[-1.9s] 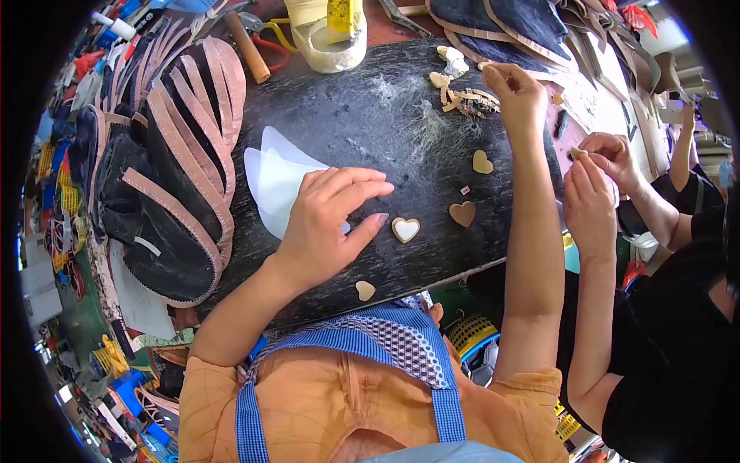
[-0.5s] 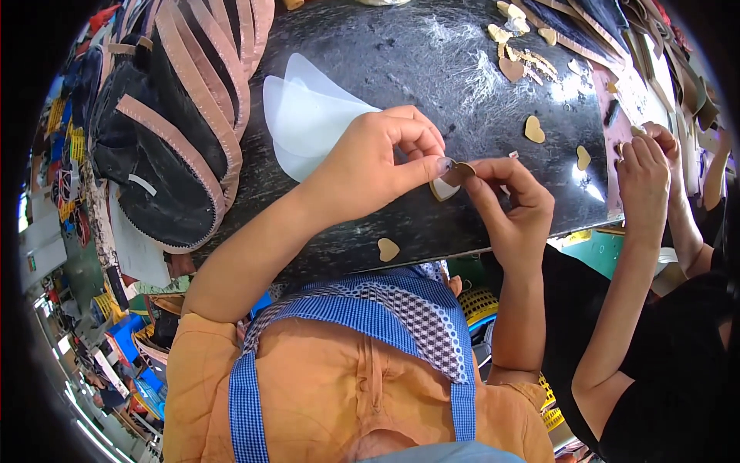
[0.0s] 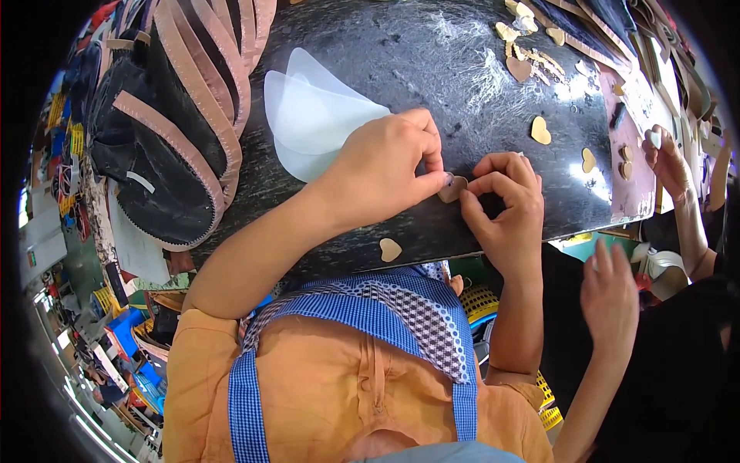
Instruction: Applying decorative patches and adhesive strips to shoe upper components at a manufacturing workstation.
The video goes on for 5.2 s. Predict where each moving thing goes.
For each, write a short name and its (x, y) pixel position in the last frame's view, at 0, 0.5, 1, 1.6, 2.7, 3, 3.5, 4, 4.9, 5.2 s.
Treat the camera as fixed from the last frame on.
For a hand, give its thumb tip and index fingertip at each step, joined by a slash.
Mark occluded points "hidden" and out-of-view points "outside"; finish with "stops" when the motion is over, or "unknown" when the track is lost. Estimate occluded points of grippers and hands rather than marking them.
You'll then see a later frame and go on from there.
brown leather heart cover: (453, 188) (451, 187) (446, 187) (456, 193) (497, 204) (491, 207) (523, 176) (546, 126) (602, 114) (602, 114)
padded leather heart base: (450, 194) hidden hidden hidden (504, 207) (497, 210) (528, 181) (553, 129) hidden hidden
brown leather heart patch: (520, 179) (520, 179) (520, 179) (520, 179) (520, 179) (520, 179) (521, 184) (547, 133) (601, 116) (601, 116)
small beige heart cutout: (390, 249) (390, 249) (390, 249) (390, 249) (390, 249) (390, 249) (390, 249) (390, 249) (567, 132) (571, 108)
left hand: (440, 179)/(423, 175) (437, 179)/(423, 179) (440, 180)/(448, 163) (431, 196)/(442, 177) (488, 195)/(481, 193) (489, 205)/(478, 197) (505, 190)/(520, 163) (532, 139)/(534, 117) (501, 29)/(508, 21) (504, 70)/(508, 57)
right hand: (470, 195)/(478, 192) (466, 197)/(475, 194) (469, 218)/(465, 185) (461, 237)/(465, 202) (485, 212)/(505, 198) (488, 215)/(491, 204) (519, 198)/(524, 188) (510, 204)/(530, 199) (503, 206)/(520, 196) (507, 203)/(518, 201)

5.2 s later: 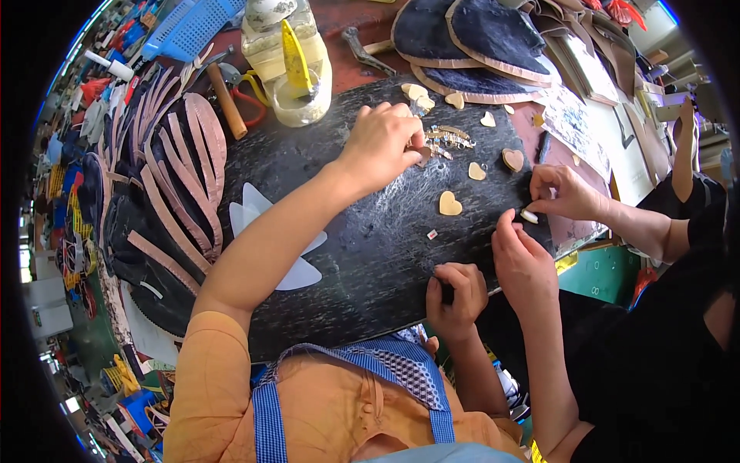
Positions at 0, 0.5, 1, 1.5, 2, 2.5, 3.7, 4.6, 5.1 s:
tan-backed leather heart: (423, 153) (405, 200) (385, 253) stops
white adhesive heart pad: (405, 122) (405, 122) (407, 120) (424, 241) (407, 275) (376, 305) (389, 300) (379, 306) (376, 307)
left hand: (414, 155)/(414, 142) (381, 259)/(386, 263) (401, 128)/(402, 116) (400, 260)/(420, 237) (391, 283)/(401, 267) (369, 297)/(365, 281) (371, 329)/(394, 295) (367, 314)/(381, 299) (365, 311)/(379, 299)
right hand: (435, 274)/(440, 271) (402, 291)/(410, 271) (392, 280)/(388, 259) (415, 256)/(419, 247) (406, 285)/(403, 280) (388, 326)/(394, 316) (391, 309)/(391, 299) (386, 314)/(390, 308) (383, 318)/(385, 312)

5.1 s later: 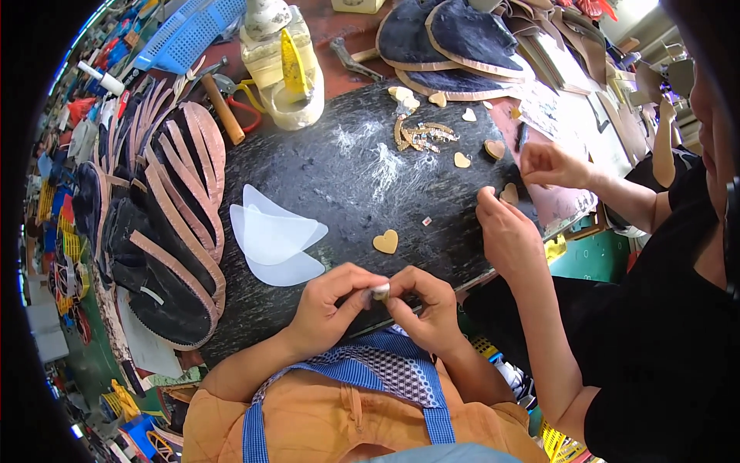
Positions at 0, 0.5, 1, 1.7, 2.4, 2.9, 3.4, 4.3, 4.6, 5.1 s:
tan-backed leather heart: (386, 242) (386, 242) (386, 242) (386, 242) (386, 242) (388, 238) (397, 232) (412, 224) stops
white adhesive heart pad: (380, 291) (364, 258) (375, 275) (392, 243) (386, 240) (389, 239) (398, 233) (414, 227) stops
left hand: (370, 297)/(383, 283) (357, 262)/(370, 252) (368, 282)/(381, 273) (372, 294)/(378, 267) (374, 301)/(380, 271) (376, 304)/(382, 268) (375, 296)/(383, 263) (387, 283)/(401, 246) (388, 281)/(399, 243) (398, 294)/(401, 246)
right hand: (388, 303)/(390, 296) (402, 292)/(407, 292) (411, 309)/(416, 284) (411, 229)/(413, 226) (407, 230)/(410, 227) (414, 235)/(408, 222) (416, 228)/(416, 224) (419, 228)/(421, 217) stops

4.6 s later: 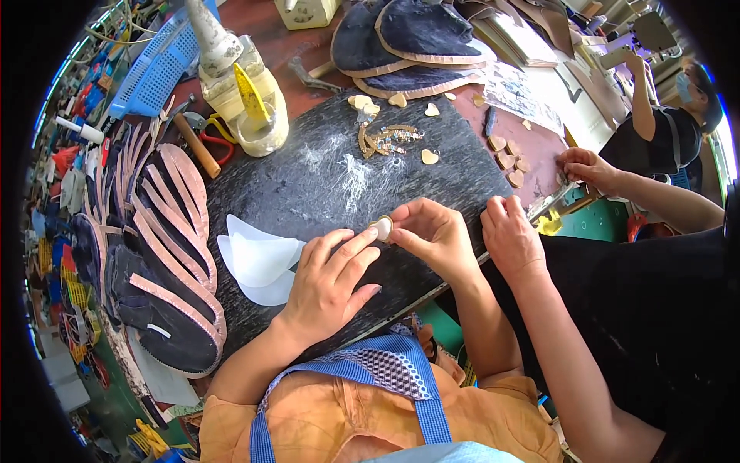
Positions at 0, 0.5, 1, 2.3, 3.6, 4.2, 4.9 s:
tan-backed leather heart: (382, 227) (384, 230) (433, 116) (435, 121) stops
white adhesive heart pad: (383, 230) (385, 232) (433, 118) hidden (435, 122) stops
small cream heart pad: hidden hidden (360, 100) (360, 100) (430, 65) (372, 104) (372, 104)
left hand: (372, 288)/(375, 251) (381, 301)/(375, 254) (363, 279)/(360, 241) (266, 352)/(257, 338) (274, 351)/(262, 333) (269, 350)/(258, 332) (254, 347)/(242, 334)
right hand: (392, 231)/(393, 219) (394, 231)/(394, 220) (447, 122)/(445, 116) (399, 142)/(399, 131) (430, 66)/(430, 57) (406, 146)/(398, 137) (458, 167)/(456, 159)

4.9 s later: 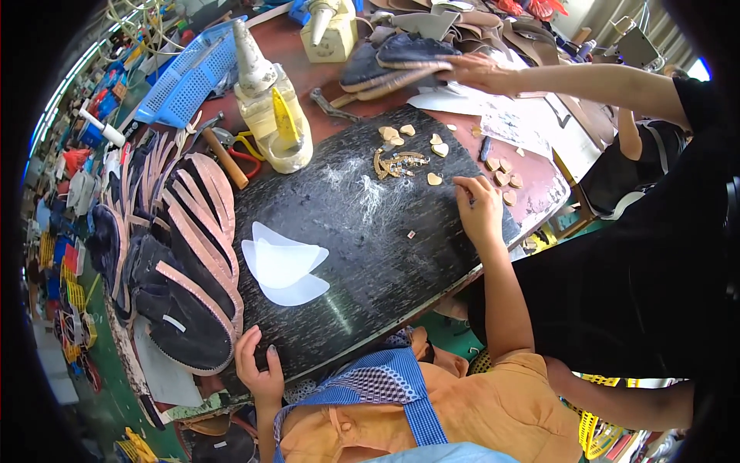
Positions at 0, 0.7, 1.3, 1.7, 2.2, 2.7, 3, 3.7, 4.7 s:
small cream heart pad: (387, 132) (387, 132) (387, 132) (387, 132) (387, 132) (387, 132) (387, 132) (387, 132) (378, 149)
right hand: (459, 188)/(457, 181) (437, 182)/(441, 170) (460, 198)/(455, 197) (380, 281)/(386, 276) (336, 272)/(345, 271) (340, 249)/(350, 251) (344, 237)/(345, 233) (440, 165)/(443, 161) (447, 168)/(443, 161)

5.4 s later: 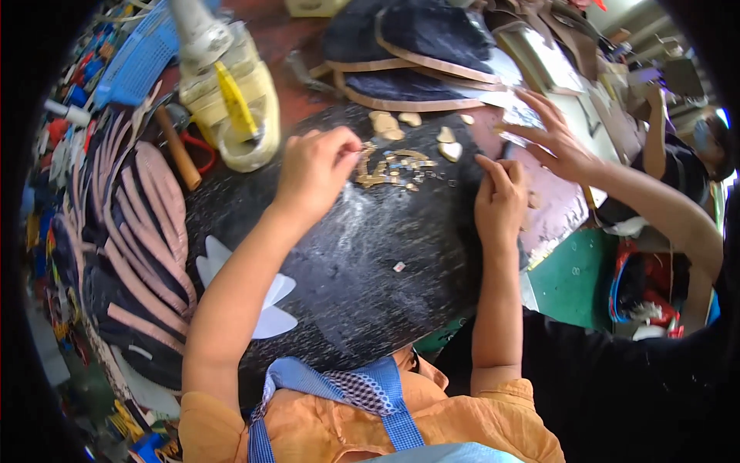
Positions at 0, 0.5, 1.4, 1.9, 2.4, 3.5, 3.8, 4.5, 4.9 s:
left hand: (356, 154)/(352, 150) (349, 156)/(348, 153) (333, 145)/(337, 141) (345, 141)/(346, 137) (361, 143)/(364, 142) (363, 149)/(366, 144) (369, 147)/(372, 145) (211, 401)/(190, 385) (209, 411)/(188, 400)
right hand: (489, 174)/(480, 159) (531, 208)/(524, 195) (522, 205)/(516, 192) (438, 189)/(428, 176) (427, 194)/(425, 187) (433, 191)/(431, 187) (433, 192)/(431, 188) (307, 292)/(281, 279) (270, 268)/(261, 242)

